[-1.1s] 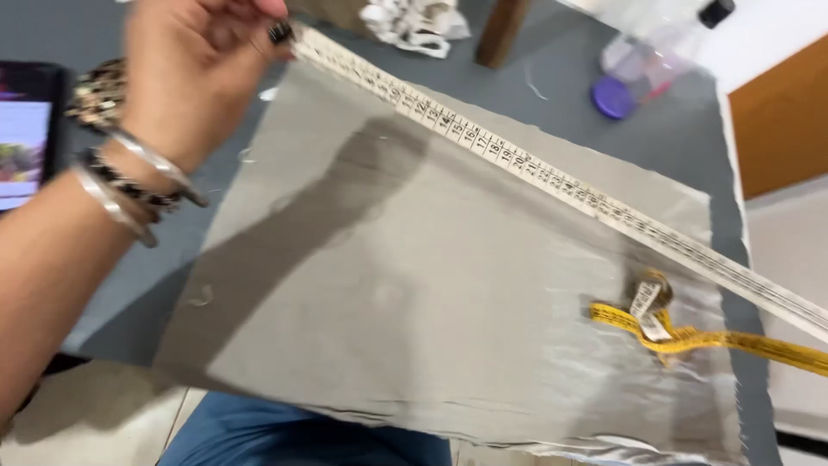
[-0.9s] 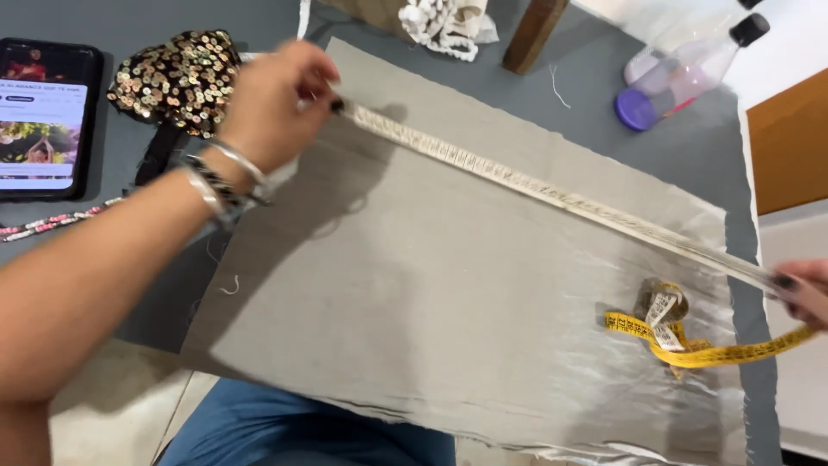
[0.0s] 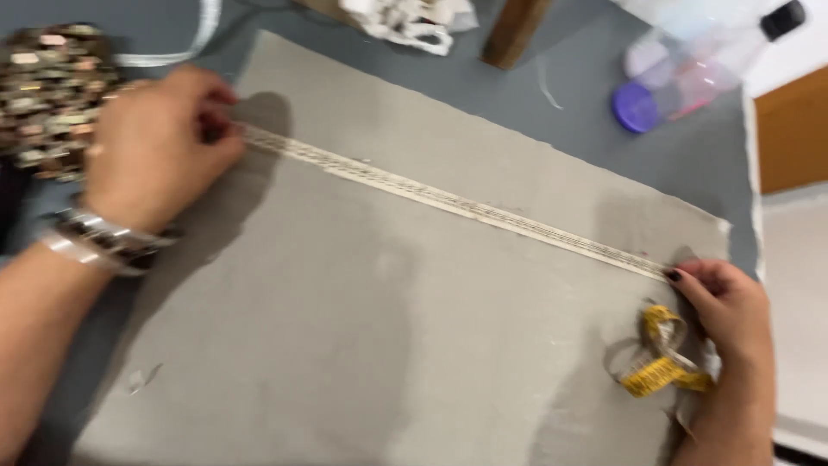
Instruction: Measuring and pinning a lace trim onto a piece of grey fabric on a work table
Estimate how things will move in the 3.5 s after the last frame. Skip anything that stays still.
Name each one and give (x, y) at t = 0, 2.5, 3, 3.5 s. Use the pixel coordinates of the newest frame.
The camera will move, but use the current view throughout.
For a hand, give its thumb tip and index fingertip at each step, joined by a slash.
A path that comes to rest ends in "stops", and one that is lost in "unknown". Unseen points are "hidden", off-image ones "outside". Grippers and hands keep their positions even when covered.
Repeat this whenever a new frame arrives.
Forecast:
white and yellow measuring tape: (498, 217) (480, 216) (493, 212) (502, 213)
right hand: (674, 275)/(676, 273) (735, 287)/(742, 280) (729, 284)/(739, 282) (719, 278)/(727, 275)

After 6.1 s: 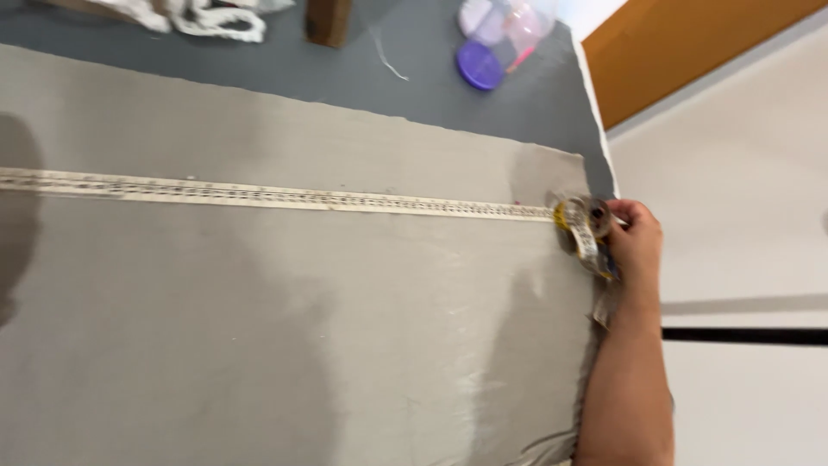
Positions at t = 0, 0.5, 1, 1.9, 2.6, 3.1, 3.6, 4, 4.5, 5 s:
white and yellow measuring tape: (369, 203) (366, 204) (366, 204) (365, 204) (364, 202) (364, 204) (363, 203) (362, 203) (387, 204) (428, 197)
right hand: (601, 213)/(608, 207) (599, 218)/(604, 209) (600, 218)/(604, 210) (598, 218)/(604, 210) (599, 219)/(603, 209) (597, 217)/(603, 210) (598, 216)/(603, 210) (597, 218)/(602, 210) (598, 211)/(600, 206) (633, 179)/(643, 170)

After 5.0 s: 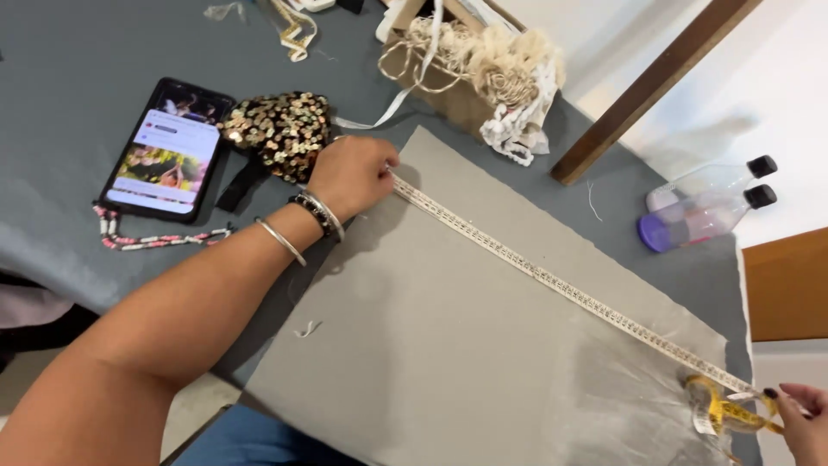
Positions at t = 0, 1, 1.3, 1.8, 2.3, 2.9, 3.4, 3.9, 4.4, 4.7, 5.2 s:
white and yellow measuring tape: (589, 302) (578, 299) (567, 280) (568, 265) (558, 254) (547, 250) (557, 255) (564, 271) stops
left hand: (383, 176)/(393, 168) (367, 205)/(362, 219) (358, 227)/(341, 235) (354, 243)/(337, 247) (359, 238)/(342, 241) (349, 228)/(336, 228) (340, 227)/(332, 228) stops
right hand: (772, 383)/(785, 379) (433, 237)/(434, 228) (443, 201)/(453, 200) (451, 191)/(456, 176) (450, 188)/(456, 174) (452, 181)/(455, 170) (462, 187)/(465, 174) (462, 202)/(464, 196) stops

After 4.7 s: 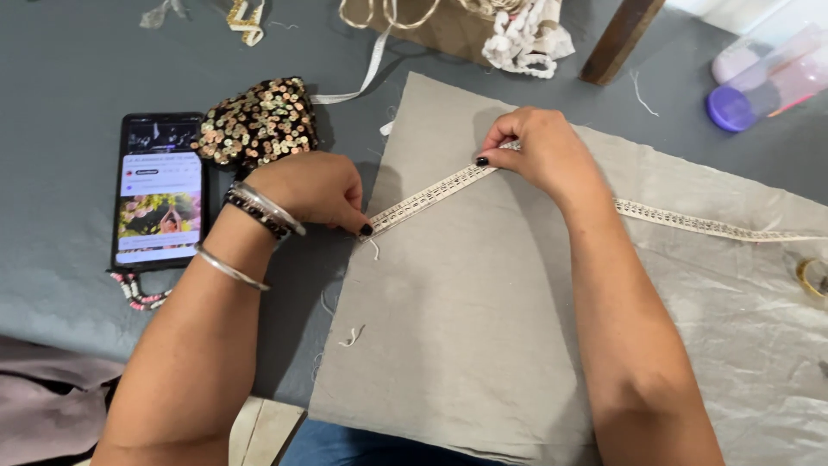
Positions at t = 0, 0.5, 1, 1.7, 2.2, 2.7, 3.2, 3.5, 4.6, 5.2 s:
white and yellow measuring tape: (631, 210) (632, 209) (629, 209) (630, 209) (635, 210) (667, 217) (670, 217) (675, 212) (711, 336) (711, 334)
left hand: (357, 226)/(349, 228) (361, 227)/(351, 227) (357, 228)/(347, 229) (357, 228)/(347, 230) (358, 228)/(349, 229) (363, 226)/(348, 228) (362, 225)/(349, 228) (372, 220)/(353, 222) (480, 166)/(481, 165) (517, 215)/(526, 223)
right hand: (487, 161)/(486, 155) (487, 160)/(487, 155) (485, 162)/(486, 155) (484, 162)/(485, 156) (486, 163)/(487, 154) (488, 162)/(490, 153) (489, 164)/(490, 154) (491, 156)/(495, 146) (581, 344)/(587, 358) (573, 335)/(598, 356)

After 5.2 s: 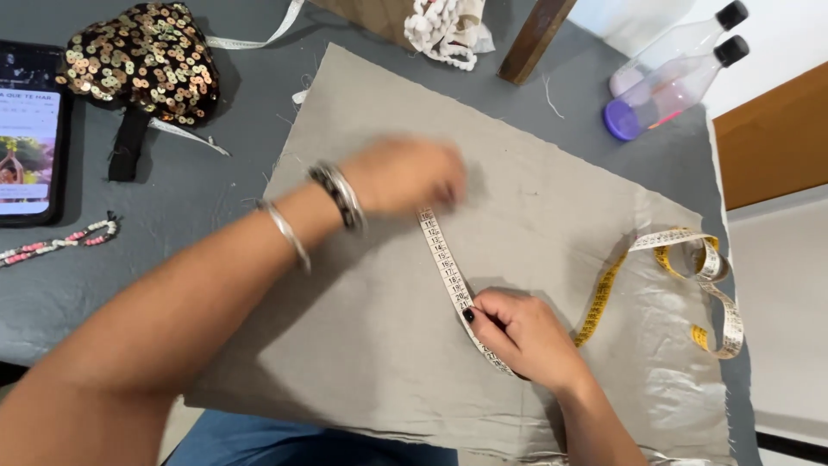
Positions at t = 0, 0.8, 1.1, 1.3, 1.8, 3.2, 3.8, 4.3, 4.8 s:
white and yellow measuring tape: (593, 315) (601, 286) (572, 279) (580, 290) (609, 298) (434, 314) (443, 307) stops
left hand: (426, 195)/(434, 203) (452, 269)/(441, 257) (452, 268)/(442, 250) (453, 268)/(443, 247) (493, 258)/(484, 253) (124, 223)/(118, 222) (495, 226)/(491, 205) (459, 236)/(467, 200) (479, 255)/(478, 203)
right hand: (473, 314)/(494, 333) (552, 204)/(554, 199) (538, 194)/(543, 191) (552, 203)/(552, 201) (590, 368)/(581, 365) (596, 331)/(590, 326) (539, 194)/(538, 183) (539, 199)/(542, 193) (553, 194)/(546, 184)

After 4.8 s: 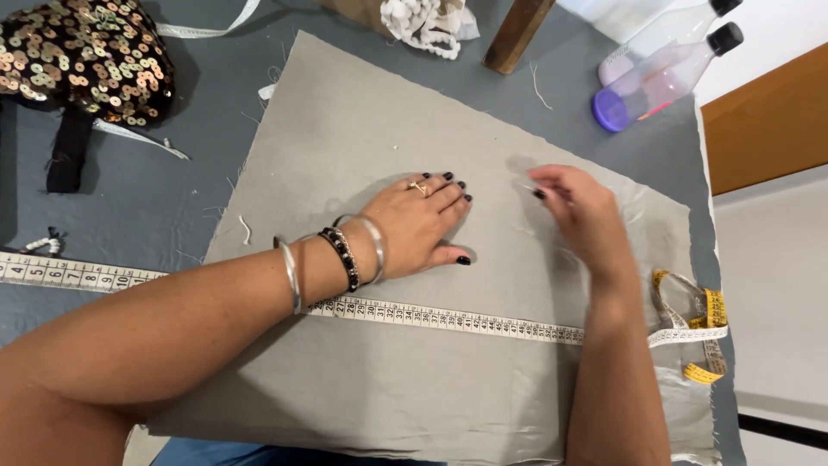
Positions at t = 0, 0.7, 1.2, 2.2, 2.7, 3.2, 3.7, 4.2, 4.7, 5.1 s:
white and yellow measuring tape: (433, 317) (433, 317) (443, 325) (475, 390) (445, 392) (453, 390) (459, 383) (434, 378) (437, 379) (495, 385)
left hand: (466, 257)/(464, 201) (454, 230)/(410, 167) (359, 326)/(359, 287) (430, 123)/(438, 123) (489, 135)/(479, 125) (488, 197)/(487, 150) (460, 148)/(474, 146) (465, 120)/(482, 125) (465, 123)/(481, 130) (451, 57)/(456, 61)
right hand: (542, 190)/(535, 180) (498, 183)/(493, 179) (497, 230)/(496, 231) unknown

